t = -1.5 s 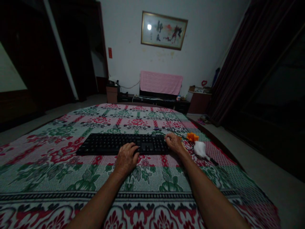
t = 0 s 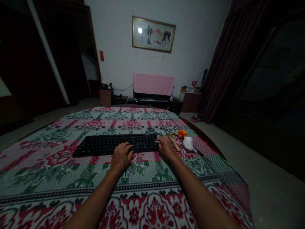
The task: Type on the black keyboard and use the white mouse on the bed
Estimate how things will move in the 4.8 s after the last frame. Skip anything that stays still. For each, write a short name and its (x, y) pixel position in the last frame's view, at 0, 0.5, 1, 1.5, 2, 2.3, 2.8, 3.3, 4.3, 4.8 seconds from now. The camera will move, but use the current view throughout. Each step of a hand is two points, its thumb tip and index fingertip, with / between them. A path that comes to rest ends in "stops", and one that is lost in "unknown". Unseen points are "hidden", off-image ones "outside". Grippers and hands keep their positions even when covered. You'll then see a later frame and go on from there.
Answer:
small crumpled white wipe: (157, 141) (159, 142) (159, 143) (160, 144) (161, 145) (160, 142) (158, 144) (153, 145) (143, 148) (144, 147)
left hand: (131, 150)/(132, 146) (132, 150)/(132, 146) (132, 151)/(132, 146) (132, 150)/(132, 146) (132, 151)/(132, 146) (132, 150)/(132, 146) (132, 150)/(132, 146) (132, 150)/(132, 146) (139, 152)/(141, 149) (138, 151)/(141, 146)
right hand: (161, 144)/(156, 141) (160, 143)/(157, 142) (161, 144)/(157, 143) (162, 145)/(158, 145) (162, 145)/(159, 146) (162, 143)/(158, 143) (160, 145)/(156, 145) (156, 146)/(151, 146) (143, 150)/(141, 149) (144, 147)/(142, 145)

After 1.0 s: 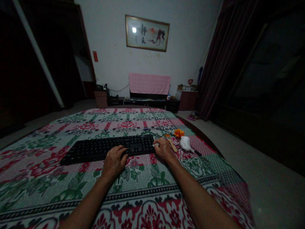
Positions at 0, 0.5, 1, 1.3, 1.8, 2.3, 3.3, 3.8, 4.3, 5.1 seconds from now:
small crumpled white wipe: (155, 145) (156, 146) (157, 146) (155, 144) (154, 146) (148, 148) (137, 152) (138, 150) (168, 136) hidden
left hand: (127, 154)/(127, 149) (126, 154)/(127, 149) (126, 154)/(127, 149) (127, 154)/(127, 149) (127, 154)/(127, 150) (127, 154)/(127, 149) (133, 156)/(135, 152) (132, 154)/(136, 150) (128, 155)/(132, 151) (87, 150)/(85, 143)
right hand: (158, 146)/(153, 145) (158, 146)/(154, 147) (158, 147)/(155, 148) (158, 145)/(154, 144) (156, 147)/(152, 147) (152, 148)/(147, 148) (137, 153)/(135, 153) (139, 150)/(136, 148) (169, 141)/(166, 136) (165, 143)/(169, 136)

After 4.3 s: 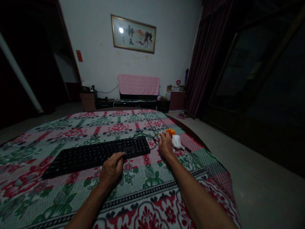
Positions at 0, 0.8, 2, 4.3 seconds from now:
black wired keyboard: (102, 153) (105, 152) (107, 152) (138, 135)
left hand: (121, 159)/(125, 154) (75, 158)/(72, 151) (65, 161)/(57, 158) (129, 139)/(126, 135)
right hand: (162, 141)/(158, 136) (158, 143)/(161, 135) (149, 138)/(148, 137) (172, 142)/(167, 142)

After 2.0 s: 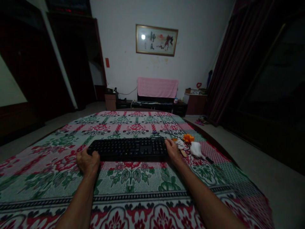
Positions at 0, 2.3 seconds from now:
black wired keyboard: (128, 149) (156, 137)
left hand: (95, 151)/(89, 147) (147, 139)/(144, 136)
right hand: (166, 141)/(165, 140) (191, 149)/(185, 149)

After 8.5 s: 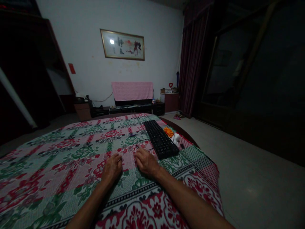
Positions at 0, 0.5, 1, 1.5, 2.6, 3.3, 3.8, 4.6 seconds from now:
left hand: (120, 160)/(123, 157) (112, 164)/(112, 161) stops
right hand: (138, 158)/(134, 157) (136, 162)/(135, 164) (136, 162)/(135, 164) (138, 162)/(136, 165) (138, 162)/(136, 164) (138, 162)/(135, 163) (138, 162)/(135, 163) (142, 153)/(137, 153)

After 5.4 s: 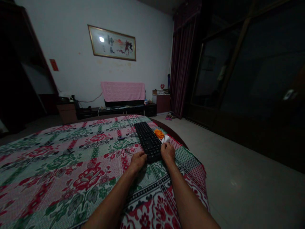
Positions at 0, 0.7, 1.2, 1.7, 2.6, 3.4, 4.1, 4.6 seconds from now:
black wired keyboard: (147, 139) (144, 140) (142, 139) (128, 137) (76, 151) (76, 155) (15, 176) hidden
left hand: (149, 155)/(150, 155) (138, 151)/(138, 154) (136, 151)/(137, 150) (119, 156)/(121, 150) (52, 177)/(53, 170) (50, 177)/(52, 170) outside unknown
right hand: (165, 144)/(163, 145) (159, 144)/(157, 148) (152, 146)/(152, 147) (136, 151)/(136, 149) (120, 151)/(121, 149) (83, 165)/(83, 161) (75, 175)/(78, 168) (81, 166)/(79, 170)

